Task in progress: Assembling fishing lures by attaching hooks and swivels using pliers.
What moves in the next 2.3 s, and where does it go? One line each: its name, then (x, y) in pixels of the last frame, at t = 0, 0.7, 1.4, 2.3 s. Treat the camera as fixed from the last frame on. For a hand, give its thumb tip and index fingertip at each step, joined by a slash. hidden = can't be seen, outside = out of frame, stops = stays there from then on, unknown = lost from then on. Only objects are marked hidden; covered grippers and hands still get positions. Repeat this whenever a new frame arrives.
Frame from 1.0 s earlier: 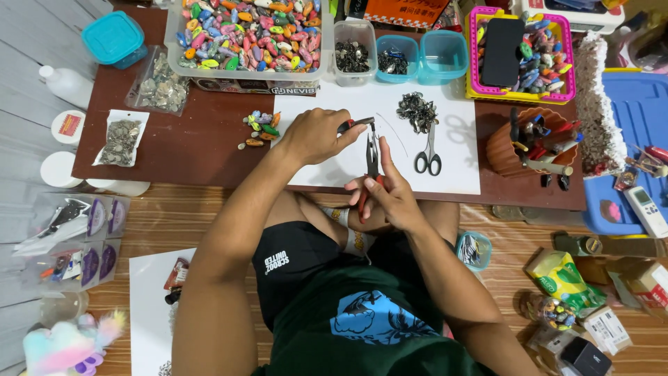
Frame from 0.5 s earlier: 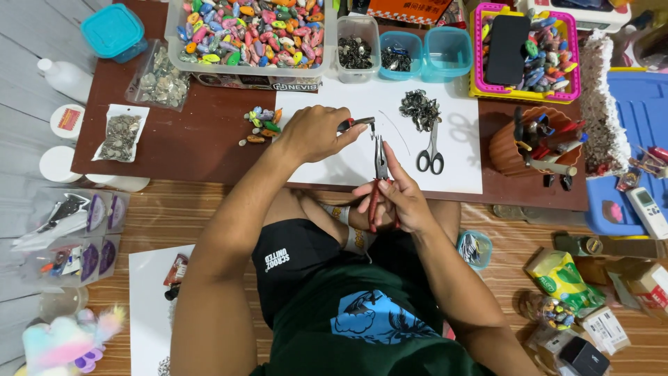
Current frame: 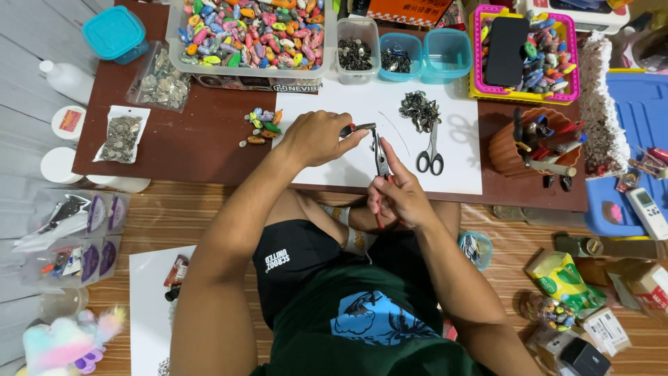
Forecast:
red-handled long-nose pliers: (382, 167) (388, 163) (411, 150) (426, 125)
small red-handled bent-nose pliers: (351, 128) (340, 116) (350, 131) (360, 134)
small metal hook and swivel assembly: (374, 142) (364, 122) (371, 139) (383, 145)
left hand: (365, 135)/(342, 132) (352, 119)/(332, 121) (364, 134)/(341, 139) (371, 137)/(378, 145)
right hand: (379, 179)/(384, 140) (393, 186)/(380, 144) (382, 153)/(386, 144) (403, 135)/(400, 144)

